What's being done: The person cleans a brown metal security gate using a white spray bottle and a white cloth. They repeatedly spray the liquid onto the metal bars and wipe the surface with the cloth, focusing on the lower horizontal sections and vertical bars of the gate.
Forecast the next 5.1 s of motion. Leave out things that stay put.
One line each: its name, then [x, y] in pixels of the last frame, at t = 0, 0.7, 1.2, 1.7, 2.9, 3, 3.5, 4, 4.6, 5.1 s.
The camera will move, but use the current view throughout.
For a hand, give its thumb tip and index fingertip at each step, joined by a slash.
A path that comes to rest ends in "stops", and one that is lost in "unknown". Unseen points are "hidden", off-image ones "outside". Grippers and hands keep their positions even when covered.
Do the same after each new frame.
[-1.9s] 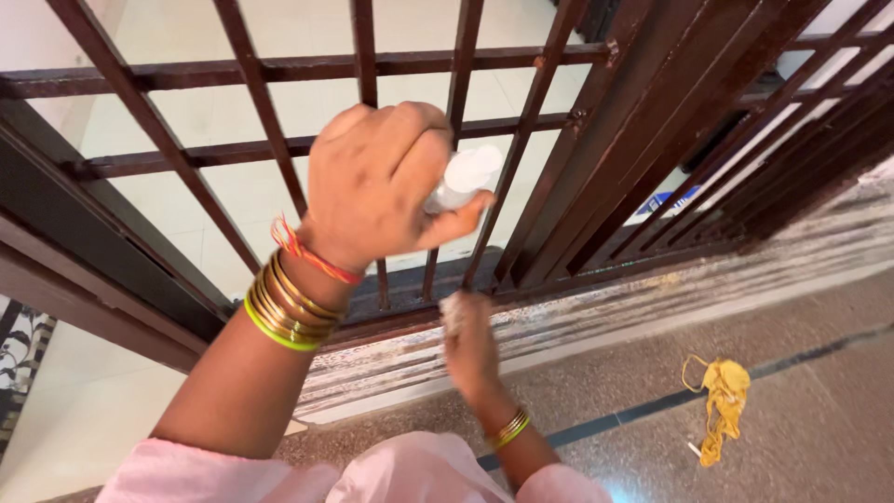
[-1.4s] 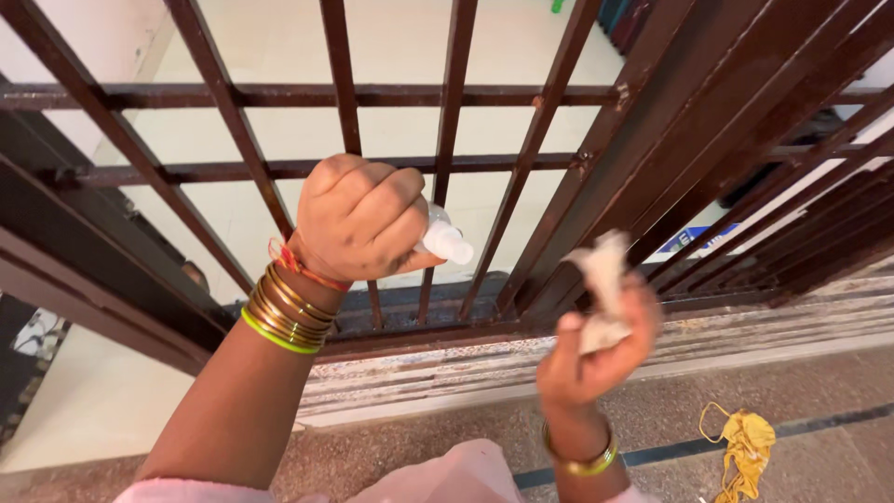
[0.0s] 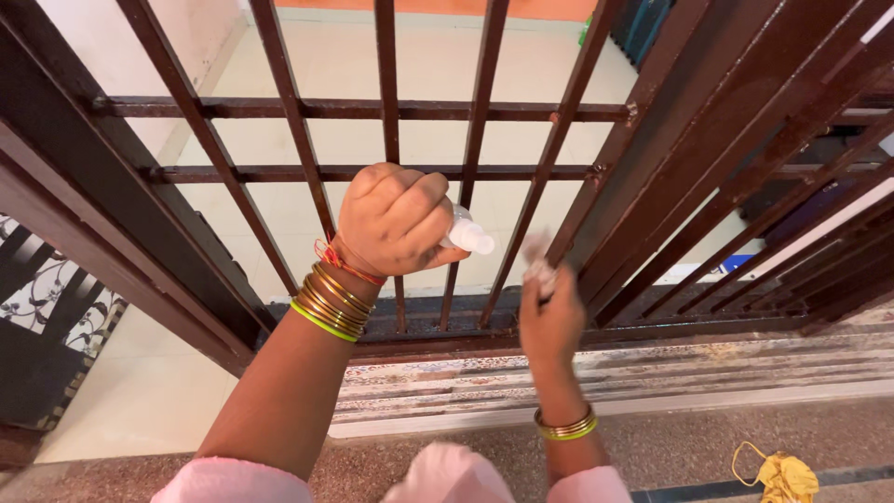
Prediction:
small white spray bottle: [465, 233] [458, 227] [468, 219] [468, 230] [407, 234] [405, 237] [396, 238] [400, 243] stops
crumpled white cloth: [538, 265] [586, 191] [519, 302] [568, 233] [560, 218] hidden hidden hidden [541, 221] [458, 327]
left hand: [483, 233]/[440, 207] [474, 222]/[434, 201] [468, 225]/[436, 203] [461, 230]/[440, 207] [418, 254]/[385, 215] [417, 254]/[383, 217] [410, 250]/[373, 217] [415, 253]/[375, 220] stops
right hand: [528, 275]/[543, 266] [568, 198]/[608, 163] [510, 313]/[527, 298] [548, 240]/[575, 224] [541, 232]/[554, 224] [515, 263]/[530, 249] [499, 267]/[525, 261] [516, 256]/[542, 240] [523, 240]/[551, 219] [455, 328]/[467, 318]

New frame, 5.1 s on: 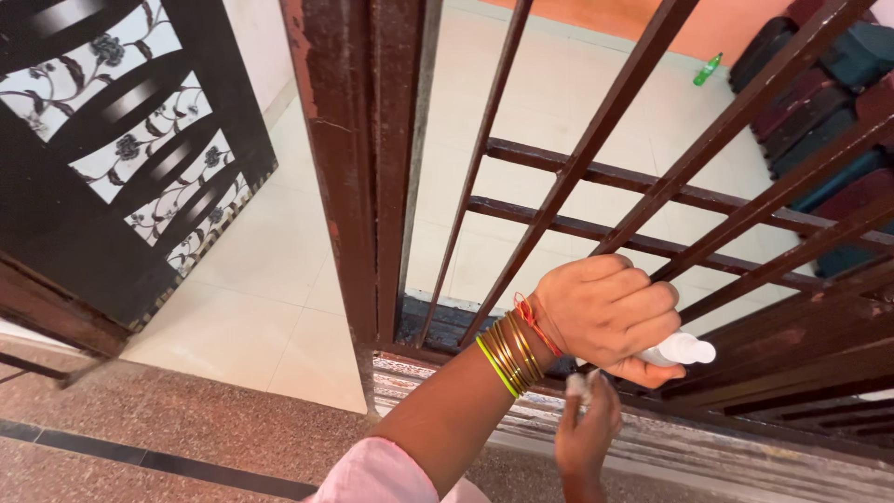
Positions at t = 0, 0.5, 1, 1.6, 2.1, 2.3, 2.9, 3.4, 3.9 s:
small white spray bottle: [676, 351] [670, 350] [677, 351] [668, 349] [668, 351] [674, 356] [659, 362] [644, 347] [534, 355]
crumpled white cloth: [580, 384] [581, 377] [583, 370] [710, 303] [607, 374] [580, 393] [547, 377] [582, 335] [635, 271]
left hand: [691, 366]/[648, 320] [683, 367]/[648, 316] [691, 369]/[649, 319] [679, 363]/[643, 315] [685, 367]/[644, 317] [683, 369]/[645, 324] [668, 374]/[638, 335] [661, 374]/[635, 321] [558, 377]/[532, 334]
right hand: [578, 385]/[590, 378] [649, 326]/[679, 320] [577, 364]/[592, 353] [705, 306]/[746, 303] [611, 353]/[628, 344] [573, 404]/[590, 389] [535, 377]/[558, 360] [601, 316]/[621, 309] [626, 272]/[670, 277]

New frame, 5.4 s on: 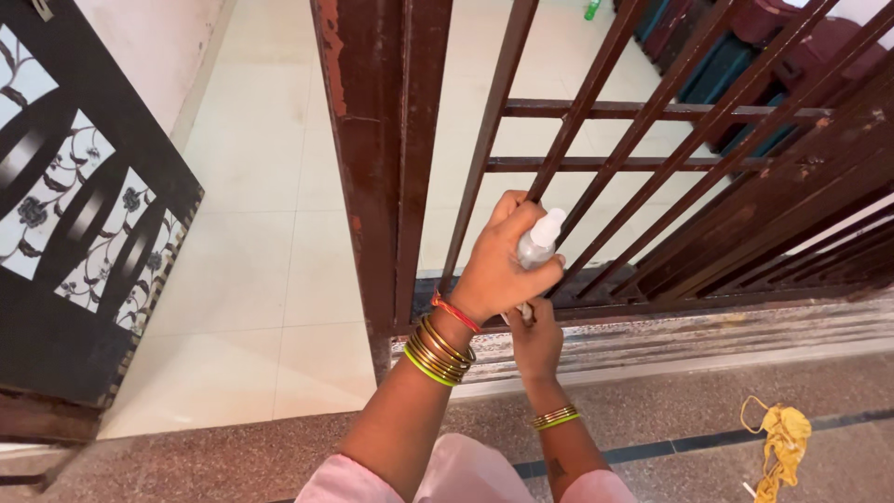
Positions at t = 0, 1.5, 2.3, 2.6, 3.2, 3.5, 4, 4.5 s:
small white spray bottle: [539, 239] [546, 237] [519, 253] [473, 254] [467, 253] [464, 253] [459, 255] [423, 257]
crumpled white cloth: [525, 312] [596, 182] hidden hidden [506, 218] [499, 210] [486, 196] [470, 179]
left hand: [559, 260]/[550, 225] [560, 260]/[556, 221] [520, 277]/[510, 238] [480, 274]/[464, 237] [478, 269]/[458, 234] [473, 269]/[458, 232] [470, 281]/[456, 244] [447, 275]/[426, 239]
right hand: [510, 308]/[524, 301] [590, 192]/[623, 178] [493, 320]/[514, 303] [474, 294]/[485, 281] [511, 224]/[543, 227] [476, 327]/[494, 311] [429, 305]/[450, 274] [461, 174]/[510, 177]

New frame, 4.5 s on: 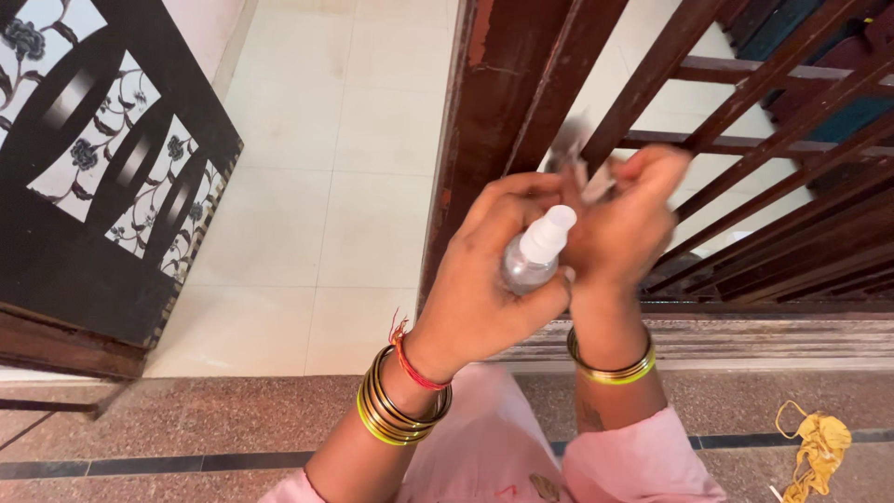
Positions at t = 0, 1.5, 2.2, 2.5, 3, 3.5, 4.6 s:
small white spray bottle: [536, 251] [586, 234] [585, 241] [590, 247] stops
crumpled white cloth: [581, 165] [674, 199] [543, 317] [625, 309] [597, 286] [698, 223] [656, 281]
left hand: [562, 275]/[545, 232] [597, 257]/[606, 224] [604, 260]/[606, 228] [609, 251]/[602, 223] [605, 245]/[595, 214] [606, 244]/[592, 214] [613, 236]/[603, 217]
right hand: [570, 159]/[631, 167] [645, 197]/[680, 210] [531, 313]/[550, 291] [622, 321]/[643, 310] [589, 287]/[593, 280] [686, 215]/[721, 210] [652, 283]/[668, 273]

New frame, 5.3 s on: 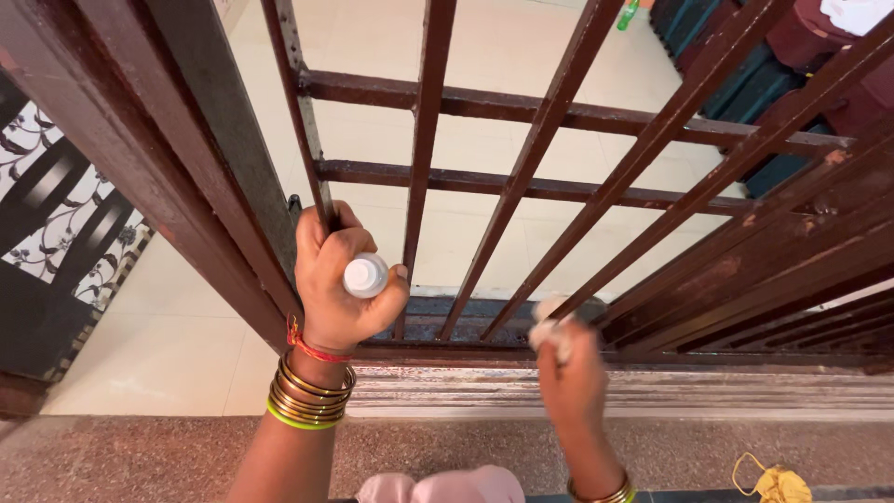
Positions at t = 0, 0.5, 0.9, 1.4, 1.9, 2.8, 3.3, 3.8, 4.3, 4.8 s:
small white spray bottle: [365, 277] [362, 277] [365, 279] [363, 270] [362, 266] [358, 274] [363, 278] [354, 281] [410, 423] [383, 469]
crumpled white cloth: [552, 328] [702, 325] [570, 351] [695, 249] [573, 329] [711, 271] [768, 246] [633, 311] [580, 401] [576, 359]
left hand: [396, 264]/[370, 248] [397, 267]/[369, 247] [396, 269]/[372, 251] [394, 265]/[371, 246] [393, 260]/[368, 240] [391, 267]/[366, 247] [397, 271]/[369, 249] [388, 272]/[361, 255] [426, 425]/[408, 404] [394, 481]/[391, 444]
right hand: [545, 338]/[555, 327] [691, 341]/[728, 325] [565, 362]/[584, 341] [693, 244]/[735, 235] [570, 332]/[594, 328] [701, 269]/[753, 246] [760, 232]/[814, 226] [627, 307]/[650, 311] [583, 410]/[594, 389] [576, 373]/[588, 350]

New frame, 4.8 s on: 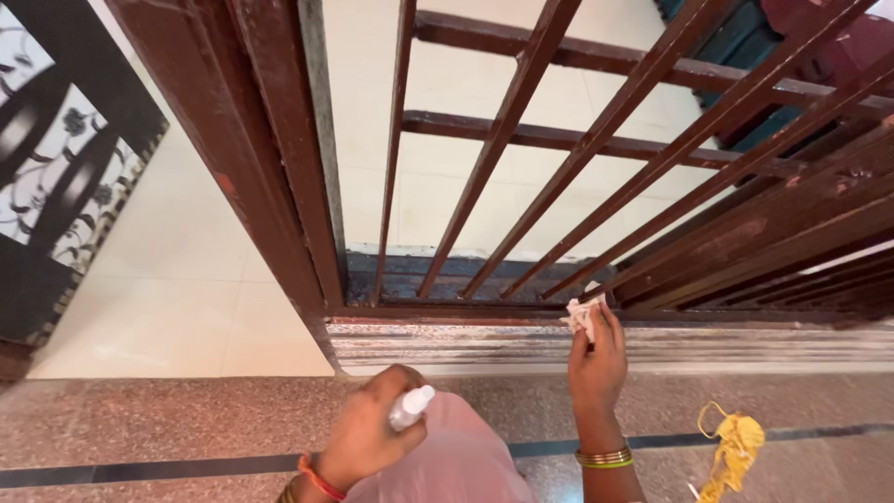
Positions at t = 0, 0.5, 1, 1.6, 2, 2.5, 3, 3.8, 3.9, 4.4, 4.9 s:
small white spray bottle: [409, 408] [431, 402] [447, 395] [419, 384] [425, 389] [412, 398] [387, 404] [411, 409] [410, 415] [412, 391] [411, 398]
crumpled white cloth: [584, 313] [590, 274] [568, 278] [514, 276] [508, 295] [466, 300] [434, 300] [411, 303] [451, 287] [583, 278] [430, 273]
left hand: [419, 418]/[416, 385] [436, 417]/[435, 387] [451, 411]/[451, 380] [426, 400]/[425, 368] [430, 404]/[430, 374] [414, 414]/[417, 385] [391, 421]/[392, 389] [413, 423]/[416, 395] [412, 430]/[415, 400] [417, 404]/[420, 374] [413, 413]/[417, 383]
right hand: [584, 326]/[596, 304] [597, 291]/[594, 270] [570, 303]/[570, 282] [528, 302]/[526, 281] [514, 321]/[504, 297] [474, 337]/[461, 308] [441, 344]/[426, 308] [425, 325]/[415, 312] [462, 325]/[449, 305] [555, 332]/[572, 301] [425, 342]/[425, 298]

